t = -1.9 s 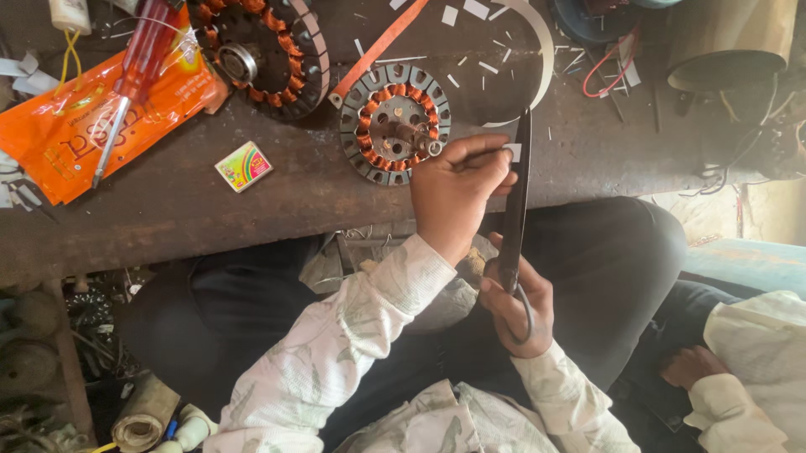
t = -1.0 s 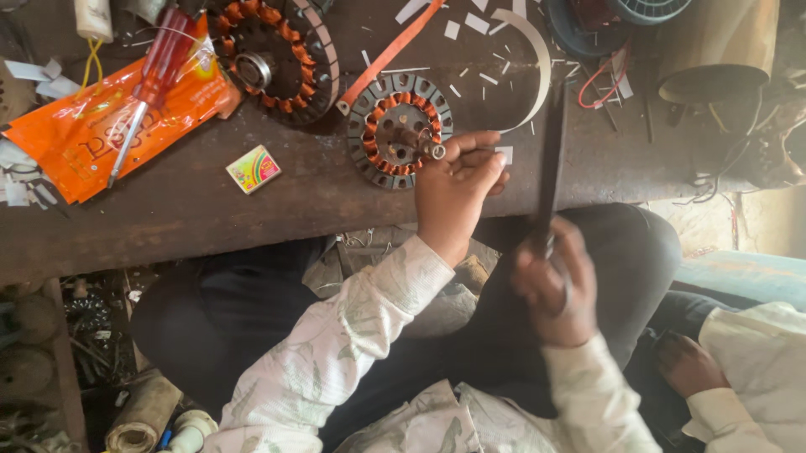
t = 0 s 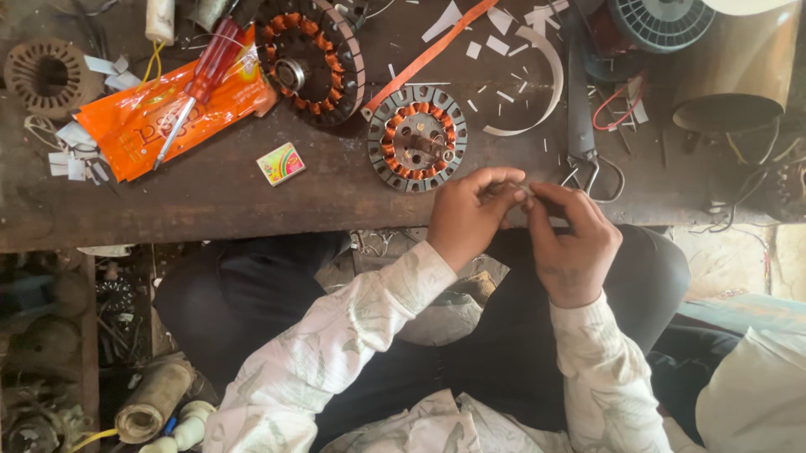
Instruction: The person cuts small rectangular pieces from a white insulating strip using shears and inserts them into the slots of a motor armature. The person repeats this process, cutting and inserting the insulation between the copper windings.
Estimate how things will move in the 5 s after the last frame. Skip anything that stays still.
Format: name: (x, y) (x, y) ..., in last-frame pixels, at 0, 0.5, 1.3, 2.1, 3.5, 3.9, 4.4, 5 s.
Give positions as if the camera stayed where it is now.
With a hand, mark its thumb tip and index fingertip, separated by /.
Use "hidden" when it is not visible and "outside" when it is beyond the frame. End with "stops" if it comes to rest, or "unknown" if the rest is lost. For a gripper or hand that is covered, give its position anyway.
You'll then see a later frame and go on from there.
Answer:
small white insulation piece: (524, 190) (514, 195) (499, 202) (518, 218) (509, 210) (501, 209) (509, 210) hidden
left hand: (519, 190)/(522, 178) (521, 201)/(529, 195) (481, 201)/(485, 194) (514, 212)/(513, 210) (499, 209)/(505, 199) (491, 205)/(492, 204) (497, 210)/(500, 202) (415, 123)/(422, 91)
right hand: (535, 200)/(538, 186) (543, 213)/(546, 205) (518, 215)/(519, 205) (521, 221)/(535, 215) (512, 208)/(519, 210) (509, 214)/(515, 207) (508, 221)/(520, 207) (618, 149)/(627, 132)

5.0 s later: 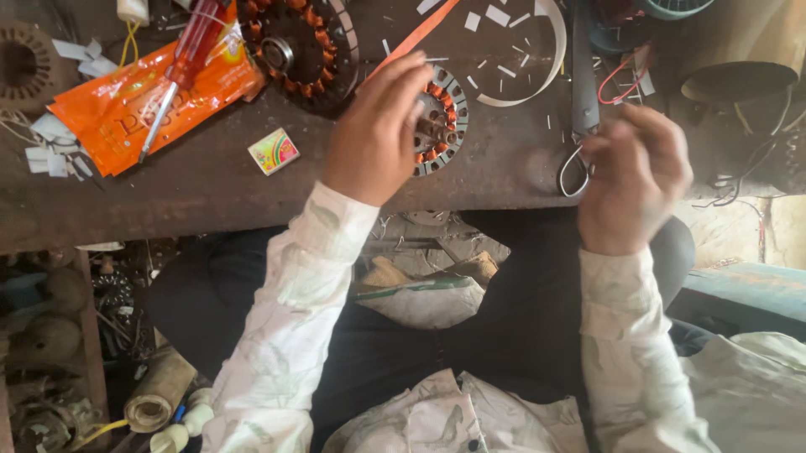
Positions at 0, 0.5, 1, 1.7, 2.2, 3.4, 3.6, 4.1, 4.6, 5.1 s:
copper-wound motor armature with shaft: (416, 121) (417, 125) (430, 136) (437, 128) (433, 129) (431, 124) (429, 123) (431, 123) (434, 124) (439, 130)
small white insulation piece: hidden hidden hidden (457, 136) (451, 138) (451, 129) stops
curled white insulating strip: (559, 48) (569, 63) (530, 98) (518, 103) stops
left hand: (412, 103)/(419, 67) (413, 98)/(405, 55) (428, 140)/(424, 92) (432, 141)/(428, 107) (429, 137)/(422, 107) (425, 132)/(419, 100) (425, 132)/(419, 100) (429, 134)/(420, 103) (429, 137)/(422, 105) (437, 141)/(433, 109)
right hand: (626, 126)/(636, 108) (475, 107)/(483, 98) (499, 99)/(508, 96) (470, 140)/(470, 138) (460, 142)/(464, 139) (456, 132)/(463, 133) (455, 134)/(460, 134) (455, 132)/(460, 132) (462, 130)/(457, 121) (462, 136)/(456, 126)

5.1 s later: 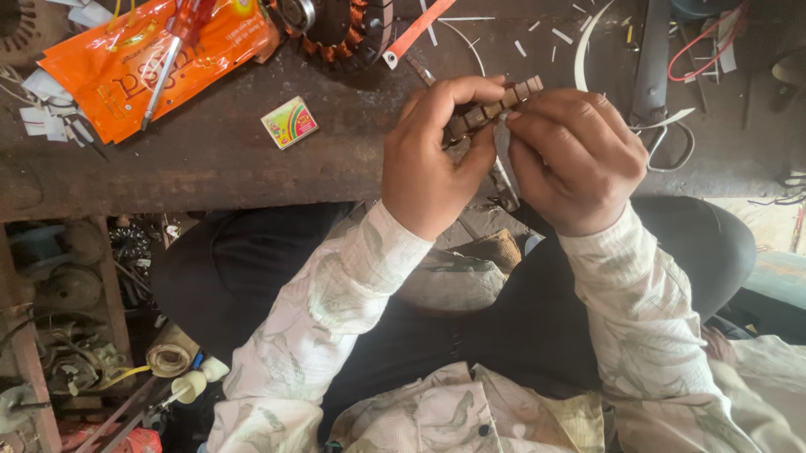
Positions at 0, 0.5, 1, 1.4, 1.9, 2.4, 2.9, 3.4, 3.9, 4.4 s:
copper-wound motor armature with shaft: (489, 112) (489, 106) (480, 104) (480, 105) (487, 100) (487, 91) (483, 88) (486, 81) (487, 93) (468, 86)
small white insulation piece: (504, 117) (498, 111) (491, 115) (491, 115) (496, 106) (486, 113) (493, 95) (511, 107) (529, 118) (547, 129)
left hand: (486, 128)/(490, 91) (484, 122)/(482, 94) (501, 134)/(483, 78) (497, 124)/(483, 79) (480, 115)/(484, 69) (466, 110)/(485, 67) (470, 105)/(479, 60) (467, 104)/(483, 60) (468, 115)/(490, 65) (475, 99)/(442, 44)
right hand: (521, 126)/(518, 116) (525, 130)/(515, 118) (513, 127)/(515, 71) (498, 124)/(513, 71) (518, 114)/(568, 64) (491, 116)/(504, 100) (511, 117)/(515, 108) (500, 112)/(505, 86) (500, 114)/(509, 93) (558, 137)/(573, 136)

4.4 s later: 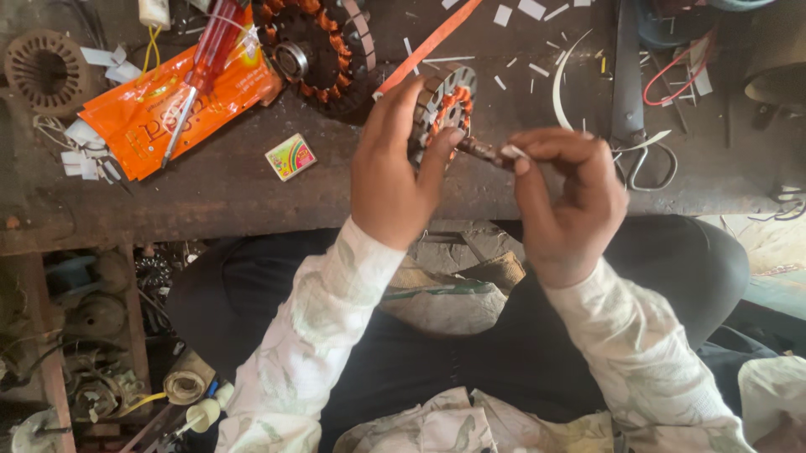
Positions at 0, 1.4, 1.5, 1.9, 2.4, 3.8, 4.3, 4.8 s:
copper-wound motor armature with shaft: (442, 118) (471, 149) (468, 149) (478, 150) (485, 150) (484, 158) (480, 164) (481, 149)
small white insulation piece: (514, 152) (504, 176) (497, 163) (506, 156) hidden (511, 176) (491, 183) (500, 170)
left hand: (449, 130)/(417, 85) (471, 154)/(460, 96) (472, 160)/(470, 91) (479, 157)/(500, 117) (478, 164)/(505, 125) (475, 177)/(502, 132) (473, 173)/(492, 131) (478, 167)/(469, 147)
right hand: (525, 159)/(536, 157) (518, 168)/(522, 154) (511, 161)/(511, 142) (520, 152)/(516, 139) (522, 164)/(513, 152) (528, 175)/(513, 162) (515, 180)/(504, 164) (516, 168)/(507, 148)

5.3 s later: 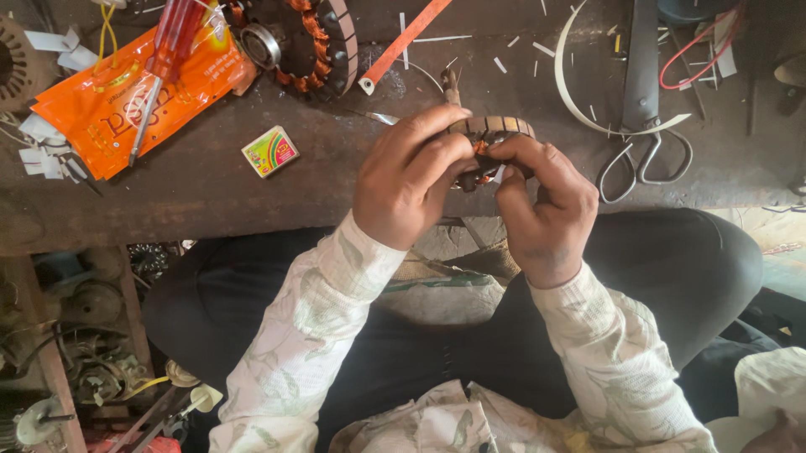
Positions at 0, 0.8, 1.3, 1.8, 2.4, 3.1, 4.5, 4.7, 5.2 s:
copper-wound motor armature with shaft: (481, 145) (472, 144) (472, 146) (473, 145) (473, 154) (485, 155) (465, 151) stops
small white insulation piece: (500, 174) (505, 154) (480, 159) (482, 163) (487, 165) (491, 162) (475, 156) stops
left hand: (469, 161)/(464, 140) (456, 166)/(461, 151) (451, 171)/(464, 157) (453, 172)/(464, 157) (456, 181)/(467, 169) (481, 184)/(480, 169) (471, 168)/(459, 129) (471, 168)/(458, 133) (474, 177)/(461, 137)
right hand: (515, 174)/(502, 150) (512, 163)/(516, 151) (488, 167)/(487, 165) (494, 169)/(493, 170) (503, 165)/(501, 165) (506, 168)/(504, 159) (483, 168)/(505, 132) (481, 169)/(506, 138) (478, 170)/(501, 138)

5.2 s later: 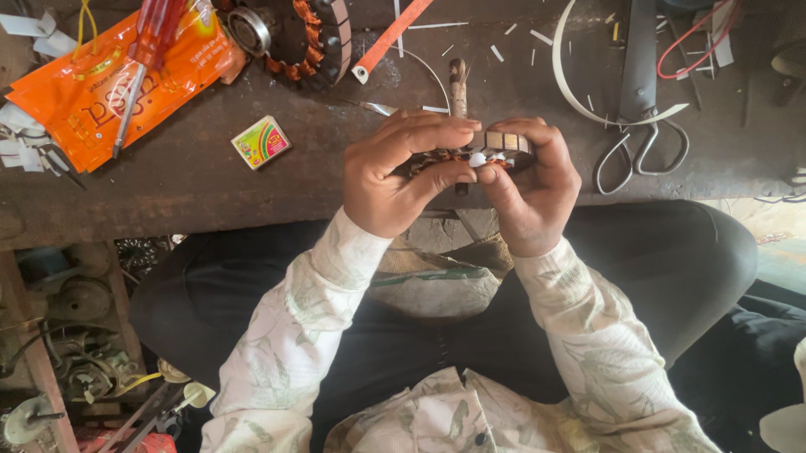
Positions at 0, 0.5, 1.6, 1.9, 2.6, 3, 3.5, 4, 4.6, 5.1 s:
small white insulation piece: (477, 160) (478, 158) (479, 153) (473, 139) hidden hidden (491, 128) (494, 135) (494, 141) (493, 143)
left hand: (476, 175)/(463, 135) (475, 168)/(464, 136) (473, 159)/(464, 130) (458, 156)/(455, 110) (469, 159)/(476, 110) (470, 155)/(478, 108) (469, 157)/(477, 105) (474, 158)/(478, 104) (472, 159)/(484, 105) (469, 160)/(483, 108)
right hand: (480, 169)/(502, 135) (482, 165)/(501, 131) (484, 153)/(500, 136) (510, 159)/(543, 142) (489, 138)/(505, 142) (493, 134)/(509, 135) (503, 135)/(515, 128) (500, 152)/(522, 143) (502, 150)/(514, 145) (510, 157)/(515, 137)

